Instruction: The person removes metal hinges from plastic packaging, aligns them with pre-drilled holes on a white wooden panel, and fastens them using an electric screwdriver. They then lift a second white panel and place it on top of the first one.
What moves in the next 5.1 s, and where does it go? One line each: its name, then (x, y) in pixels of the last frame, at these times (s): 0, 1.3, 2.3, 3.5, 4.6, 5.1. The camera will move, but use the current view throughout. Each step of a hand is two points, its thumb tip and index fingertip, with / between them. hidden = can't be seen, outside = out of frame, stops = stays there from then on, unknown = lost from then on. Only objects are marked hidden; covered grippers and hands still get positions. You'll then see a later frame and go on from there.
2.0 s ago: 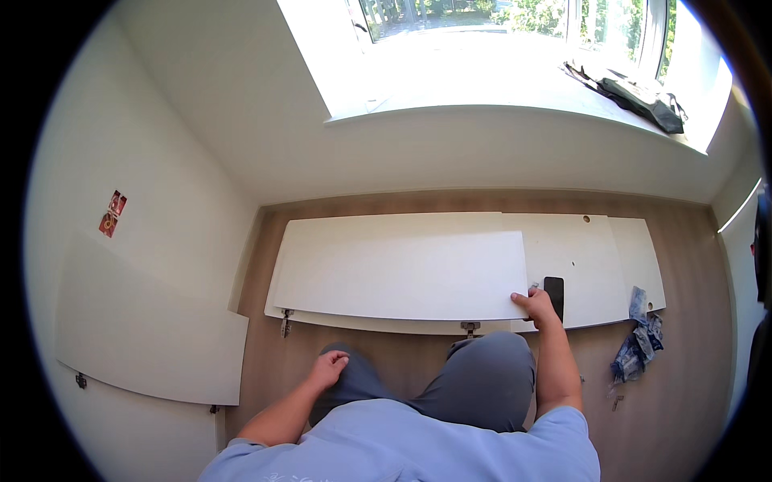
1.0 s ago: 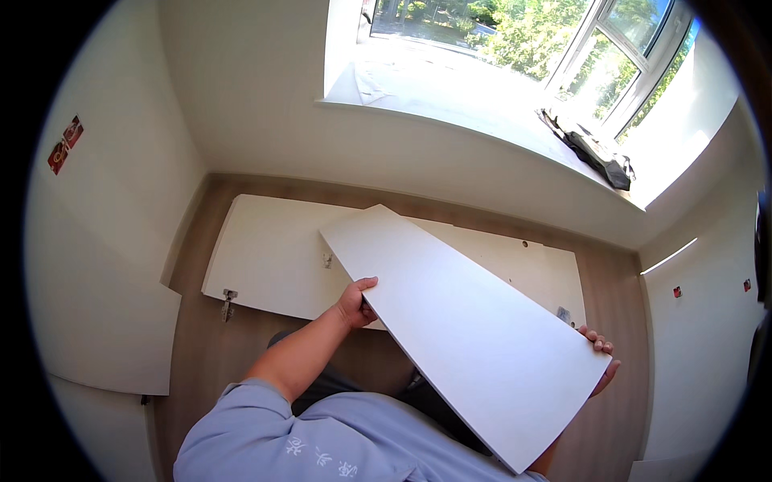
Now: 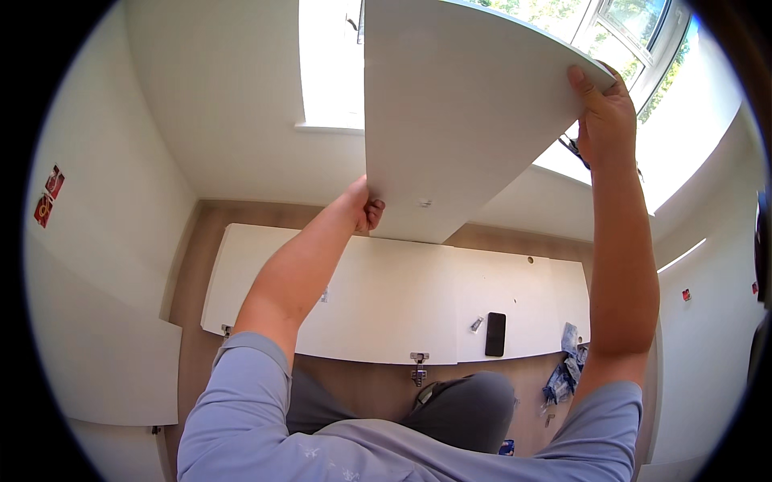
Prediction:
narrow white panel: (446, 133) (437, 149) stops
white cabinet door with two hinges: (344, 295) (344, 295) (315, 304) (319, 297) (458, 163) (179, 325)
left hand: (381, 174)/(382, 194) (320, 366)/(322, 372) (313, 345)/(317, 361) (308, 358)/(304, 356) (414, 380)/(397, 378) (241, 469)/(225, 461)
right hand: (577, 68)/(582, 59) (473, 211)/(476, 203) (445, 357)/(451, 353) (425, 367)/(435, 359) (505, 192)/(488, 169) (354, 235)/(349, 162)

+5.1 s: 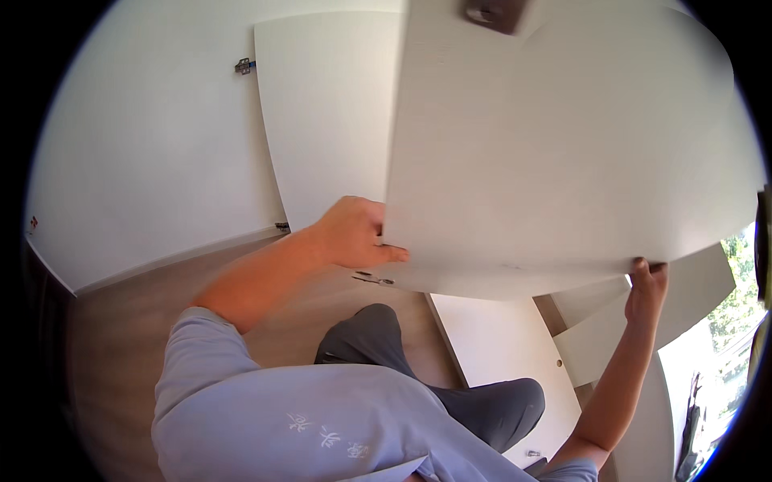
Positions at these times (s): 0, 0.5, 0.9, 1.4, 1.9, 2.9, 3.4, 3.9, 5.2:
white cabinet door with two hinges: (531, 181) (374, 139) (369, 158) (360, 140) (355, 150) (316, 148) (466, 241) stops
long white panel with three hinge holes: (507, 355) (507, 355) (507, 355) (507, 355) (507, 355) (507, 355) (507, 355) (560, 419) (552, 422)
black smartphone: (542, 468) (542, 468) (542, 468) (542, 468) (542, 468) (542, 468) (542, 468) (571, 468) outside
left hand: (402, 257)/(401, 240) (297, 225)/(293, 211) (303, 234)/(299, 222) (293, 215)/(285, 204) (295, 219)/(284, 203) (309, 251)/(302, 252) (465, 358)/(461, 357) (476, 368)/(469, 375) (474, 367)/(468, 370)
right hand: (640, 259)/(646, 243) (468, 155)/(484, 143) (450, 173)/(465, 163) (444, 146)/(464, 138) (489, 269)/(489, 260) (543, 444)/(540, 444) (484, 476)/(477, 475) (519, 470)/(523, 475) (530, 474)/(542, 474)

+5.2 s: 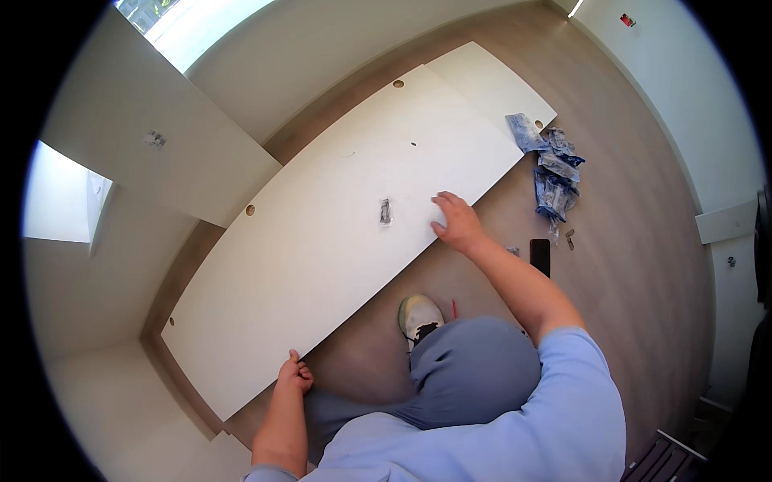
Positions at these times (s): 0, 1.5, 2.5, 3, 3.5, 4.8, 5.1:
long white panel with three hinge holes: (326, 247) (325, 250) (305, 263) (311, 269) (319, 268) (235, 223) (234, 214)
left hand: (290, 348)/(296, 360) (285, 347)/(297, 364) (301, 357)/(310, 366) (303, 380)/(314, 386) (287, 373)/(305, 379) (282, 402)/(286, 411) (326, 417)/(325, 420)
right hand: (434, 224)/(435, 199) (421, 231)/(430, 249) (372, 186)/(373, 171) (316, 177)/(311, 154) (429, 305)/(406, 285) (264, 120)/(242, 126) (228, 134)/(220, 111)

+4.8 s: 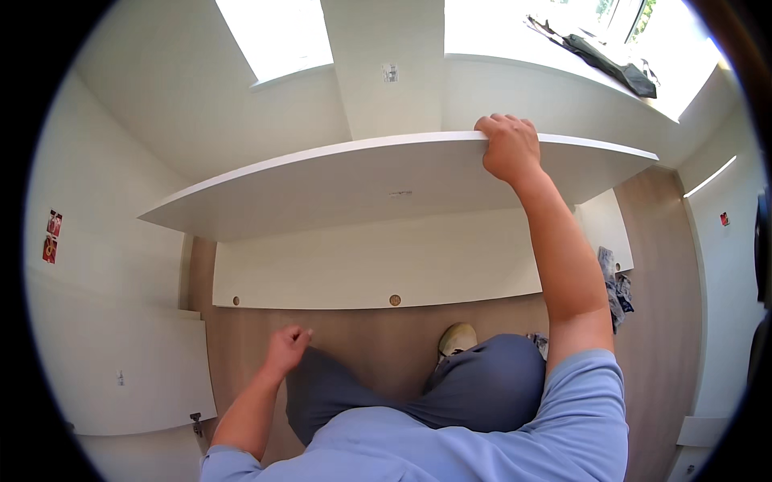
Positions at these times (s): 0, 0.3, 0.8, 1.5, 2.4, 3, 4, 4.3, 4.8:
long white panel with three hinge holes: (392, 181) (395, 175) (393, 173) (395, 257) (406, 268) (404, 251) (404, 260) stops
blue and clear plastic hinge packet: (539, 345) (539, 345) (539, 345) (539, 345) (539, 345) (539, 345) (539, 357) (536, 356) (543, 364)
left hand: (309, 331)/(302, 342) (322, 374)/(317, 375) (318, 370)/(315, 371) (315, 373)/(312, 374) (308, 343)/(306, 358) (333, 353)/(336, 354) (318, 381)/(317, 379) (318, 380)/(317, 378) (329, 368)/(327, 367)
right hand: (498, 143)/(481, 133) (470, 130)/(473, 112) (459, 119)/(475, 100) (495, 245)/(480, 224) (456, 328)/(435, 314) (443, 319)/(426, 306) (530, 363)/(545, 362) (531, 360)/(544, 359) (539, 356)/(548, 351)

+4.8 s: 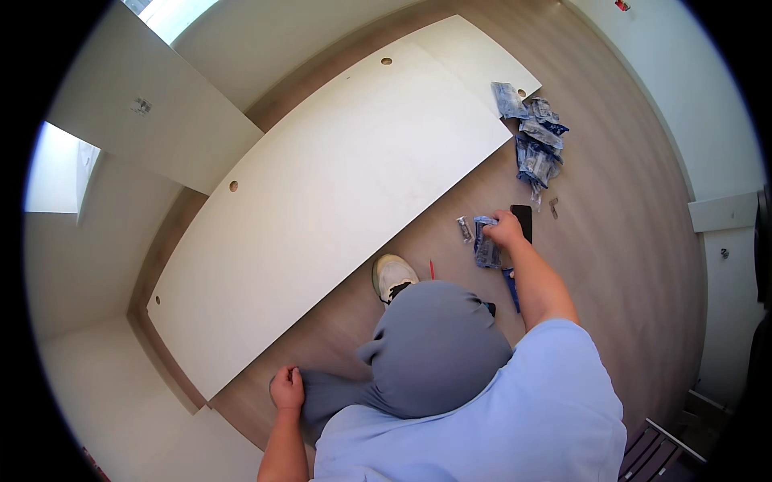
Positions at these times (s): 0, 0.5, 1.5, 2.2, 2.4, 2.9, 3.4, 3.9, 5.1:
blue and clear plastic hinge packet: (486, 242) (369, 281) (490, 264) (492, 252) stops
blue and clear plastic hinge packet: (539, 165) (539, 165) (539, 165) (539, 164) (539, 168) (442, 184) (351, 290) (353, 300) (323, 289)
left hand: (296, 371)/(295, 371) (353, 294)/(348, 291) (319, 343)/(318, 331) (307, 325)/(309, 322) (311, 323)/(314, 320) (327, 304)/(331, 306) (342, 313)/(345, 321) (335, 317)/(340, 329) (349, 322)/(352, 324)
right hand: (483, 232)/(491, 220) (387, 277)/(380, 264) (489, 253)/(498, 252) (537, 175)/(534, 182) (545, 184)/(544, 186) (469, 168)/(465, 167) (347, 256)/(345, 252) (357, 268)/(360, 275) (346, 237)/(348, 247)

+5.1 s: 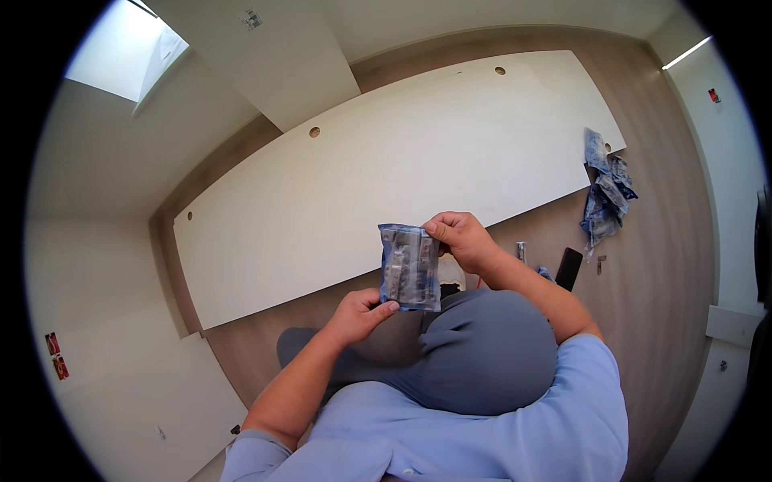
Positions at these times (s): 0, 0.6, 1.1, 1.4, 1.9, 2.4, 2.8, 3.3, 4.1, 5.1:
blue and clear plastic hinge packet: (410, 268) (406, 276) (416, 256) (436, 219) (435, 209) (436, 226) (499, 274) (607, 314) (619, 316) (619, 316)
metal cabinet hinge: hidden hidden hidden hidden (451, 211) (461, 216) (439, 179) stops
small clear bag of screws: hidden hidden hidden hidden hidden hidden (456, 212) (456, 212) (439, 213) (410, 253)
left hand: (397, 305)/(397, 307) (383, 259)/(381, 263) (402, 239)/(395, 250) (421, 243)/(408, 247) (391, 246)/(381, 256) (373, 237)/(372, 250) (388, 278)/(389, 288) (335, 308)/(337, 313) (365, 276)/(368, 280) (403, 236)/(398, 250)
right hand: (427, 224)/(422, 233) (419, 236)/(416, 242) (400, 231)/(405, 237) (425, 177)/(427, 189) (466, 163)/(468, 172) (480, 178)/(482, 198) (512, 245)/(513, 251) (608, 314)/(615, 304) (443, 226)/(447, 216) (405, 236)/(403, 241)

